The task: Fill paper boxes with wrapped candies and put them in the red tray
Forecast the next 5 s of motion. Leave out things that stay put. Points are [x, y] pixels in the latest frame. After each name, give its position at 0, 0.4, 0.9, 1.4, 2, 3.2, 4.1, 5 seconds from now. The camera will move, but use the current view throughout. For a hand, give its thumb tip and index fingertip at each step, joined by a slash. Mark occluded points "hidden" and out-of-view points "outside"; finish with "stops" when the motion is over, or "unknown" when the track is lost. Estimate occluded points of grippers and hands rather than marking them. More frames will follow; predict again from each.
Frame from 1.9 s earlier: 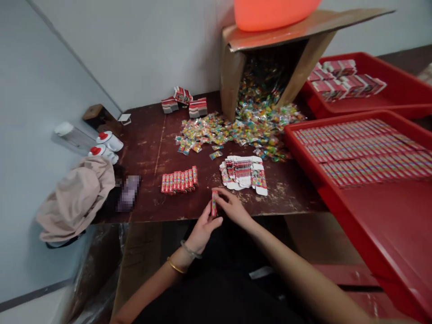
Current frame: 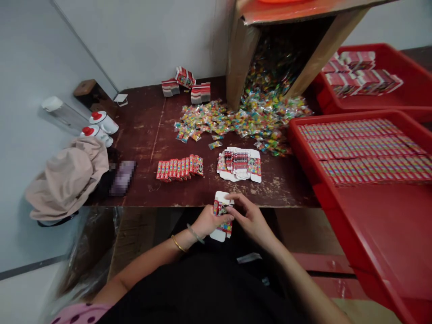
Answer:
colorful paper candy box: [223, 217] [228, 236] [222, 259] [219, 256] [216, 260] [193, 201] [206, 220] [214, 205]
wrapped candy: [215, 145] [215, 145] [215, 145] [215, 145] [215, 145] hidden [211, 203] [216, 200]
left hand: [235, 216]/[227, 217] [227, 223]/[225, 214] [218, 245]/[219, 232] [214, 242]/[229, 239] [215, 254]/[225, 241] [200, 200]/[203, 197] [214, 211]/[216, 210] [224, 214]/[222, 204]
right hand: [229, 206]/[228, 200] [235, 222]/[240, 219] [226, 243]/[224, 234] [222, 232]/[214, 240] [222, 254]/[212, 245] [213, 154]/[207, 150] [218, 200]/[214, 197] [224, 200]/[217, 198]

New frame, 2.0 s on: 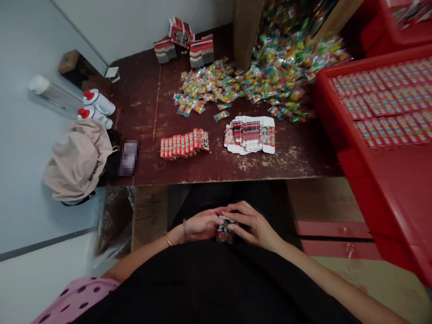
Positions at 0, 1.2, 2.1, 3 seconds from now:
colorful paper candy box: [225, 229] [198, 175] [213, 193] [221, 177]
wrapped candy: [221, 115] hidden [218, 177] [224, 173]
left hand: [224, 224]/[234, 212] [206, 174]/[210, 171] [222, 184]/[224, 183] [232, 187]/[231, 177]
right hand: [231, 223]/[221, 216] [219, 125]/[212, 121] [226, 173]/[222, 171] [233, 172]/[225, 171]

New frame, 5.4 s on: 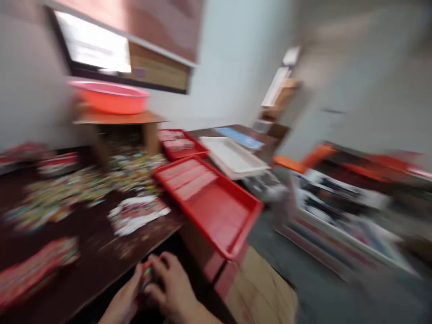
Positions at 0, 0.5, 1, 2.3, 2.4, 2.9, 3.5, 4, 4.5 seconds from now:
colorful paper candy box: [146, 277] [77, 247] [74, 244] hidden hidden hidden hidden hidden hidden
row of filled red candy boxes: [34, 273] [32, 277] [62, 267] [130, 222] [169, 204] [199, 204] [198, 200] stops
right hand: [145, 288]/[147, 258] [66, 241]/[77, 239] [63, 262]/[84, 233] [153, 218]/[166, 197] [186, 200]/[197, 184] [209, 200]/[212, 195] [209, 187]/[208, 189] [139, 237]/[138, 234] [152, 222]/[149, 220]

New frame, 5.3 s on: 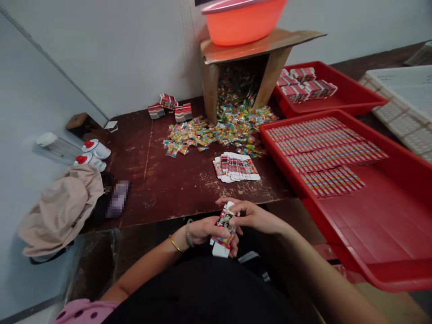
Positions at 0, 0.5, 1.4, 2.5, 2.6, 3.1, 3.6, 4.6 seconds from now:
colorful paper candy box: [225, 229] [226, 225] [228, 260] [196, 216] [187, 216] [169, 208] [174, 215] [201, 218]
wrapped candy: hidden hidden hidden hidden hidden [181, 152] [182, 168] hidden
left hand: [231, 235]/[235, 233] [225, 219]/[219, 206] [228, 246]/[240, 247] [198, 227]/[200, 217] [192, 226]/[198, 218] [175, 210]/[179, 205] [166, 201]/[185, 209] [198, 205]/[210, 216]
right hand: [227, 223]/[225, 224] [231, 220]/[236, 209] [227, 245]/[225, 248] [204, 208]/[199, 207] [189, 190]/[186, 190] [189, 188]/[186, 180] [187, 178]/[184, 170] [212, 209]/[209, 205]

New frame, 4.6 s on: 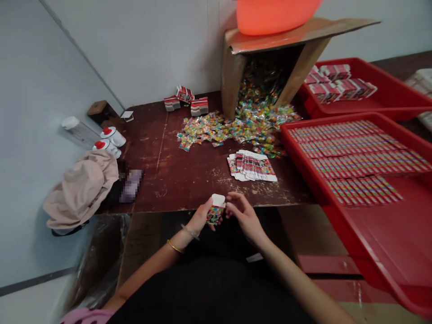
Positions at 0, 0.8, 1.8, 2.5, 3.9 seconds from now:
colorful paper candy box: [215, 212] [215, 214] [179, 172] [187, 179] [180, 170]
colorful paper candy box: hidden hidden [264, 168] [209, 203] [167, 203]
left hand: [212, 198]/[223, 212] [216, 206]/[224, 210] [179, 179]/[177, 169] [213, 191]/[216, 189] [171, 192]/[173, 187]
right hand: [227, 204]/[223, 200] [221, 205]/[213, 205] [266, 175]/[269, 168] [217, 210]/[212, 205] [183, 181]/[187, 163]

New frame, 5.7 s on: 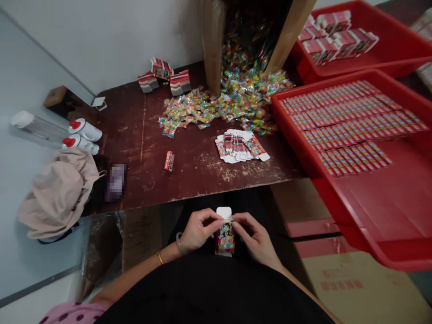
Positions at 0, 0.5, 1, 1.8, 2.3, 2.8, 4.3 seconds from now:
colorful paper candy box: [225, 234] [224, 240] [224, 238] [222, 238] [205, 206] [184, 193] [213, 206]
wrapped candy: hidden hidden hidden hidden hidden [198, 137] [197, 150]
left hand: [224, 220]/[223, 223] [224, 226]/[237, 234] [222, 222]/[236, 229] [218, 217]/[227, 216] [206, 213]/[210, 207] [187, 194]/[190, 186] [210, 193]/[222, 200]
right hand: [234, 223]/[230, 220] [226, 219]/[224, 221] [226, 213]/[230, 229] [225, 238]/[219, 218] [208, 184]/[202, 180] [193, 151]/[192, 143] [220, 196]/[217, 187]

